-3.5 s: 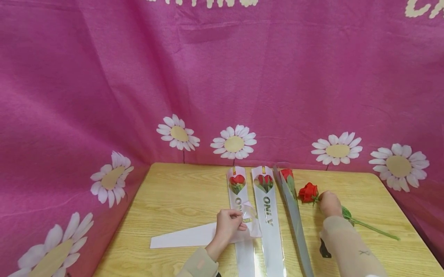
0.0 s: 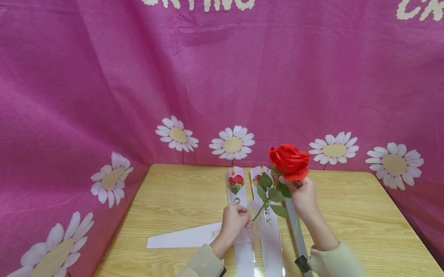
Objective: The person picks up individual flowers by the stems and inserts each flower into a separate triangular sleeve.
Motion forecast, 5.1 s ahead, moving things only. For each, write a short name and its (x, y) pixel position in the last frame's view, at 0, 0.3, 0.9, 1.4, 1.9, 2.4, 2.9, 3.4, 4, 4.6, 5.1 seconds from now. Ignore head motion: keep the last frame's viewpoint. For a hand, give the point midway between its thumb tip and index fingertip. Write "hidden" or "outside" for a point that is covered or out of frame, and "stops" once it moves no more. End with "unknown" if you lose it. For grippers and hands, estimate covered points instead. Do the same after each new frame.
red rose with green stem: (289, 163) (286, 165) (285, 170) (276, 175) (268, 184) (263, 191) (264, 193) (267, 189) (259, 181) (255, 181) (245, 180)
white triangular flower sleeve: (207, 235) (207, 234) (212, 230) (215, 227) (215, 224) (215, 220) (215, 219) (218, 216) (225, 215) (223, 214) (220, 216)
left hand: (251, 211) (253, 208) (253, 197) (252, 193) (252, 191) (253, 190) (253, 190) (250, 185) (242, 180) (239, 179) (237, 176)
right hand: (280, 175) (276, 176) (274, 181) (268, 186) (265, 191) (265, 196) (266, 196) (273, 186) (270, 183) (266, 179) (255, 184)

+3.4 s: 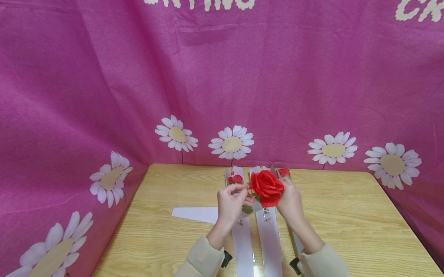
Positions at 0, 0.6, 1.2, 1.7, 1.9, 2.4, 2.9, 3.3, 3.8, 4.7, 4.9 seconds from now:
red rose with green stem: (266, 189) (258, 181) (255, 180) (245, 180) (244, 182) (245, 184) (244, 187) (239, 192) (237, 195) (249, 201) (249, 202)
white triangular flower sleeve: (218, 215) (224, 214) (223, 214) (220, 216) (220, 216) (216, 216) (213, 213) (209, 212) (202, 210) (209, 209) (210, 207)
left hand: (250, 185) (242, 180) (239, 179) (237, 176) (236, 176) (238, 175) (240, 174) (242, 176) (243, 177) (253, 183) (255, 185)
right hand: (273, 186) (270, 182) (265, 179) (255, 184) (248, 190) (247, 192) (244, 194) (244, 196) (244, 198) (245, 208) (243, 210)

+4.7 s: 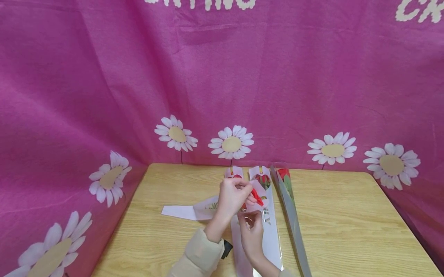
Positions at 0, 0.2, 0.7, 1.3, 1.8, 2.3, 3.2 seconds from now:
red rose with green stem: (248, 201) (248, 202) (245, 203) (242, 191) (229, 175) (213, 174) (210, 182)
white triangular flower sleeve: (209, 209) (210, 207) (208, 208) (212, 209) (213, 208) (207, 217) (205, 221)
left hand: (253, 183) (255, 185) (246, 184) (227, 186) (216, 184) (207, 186) (204, 194)
right hand: (245, 208) (243, 210) (244, 210) (244, 201) (236, 186) (220, 195) (215, 201)

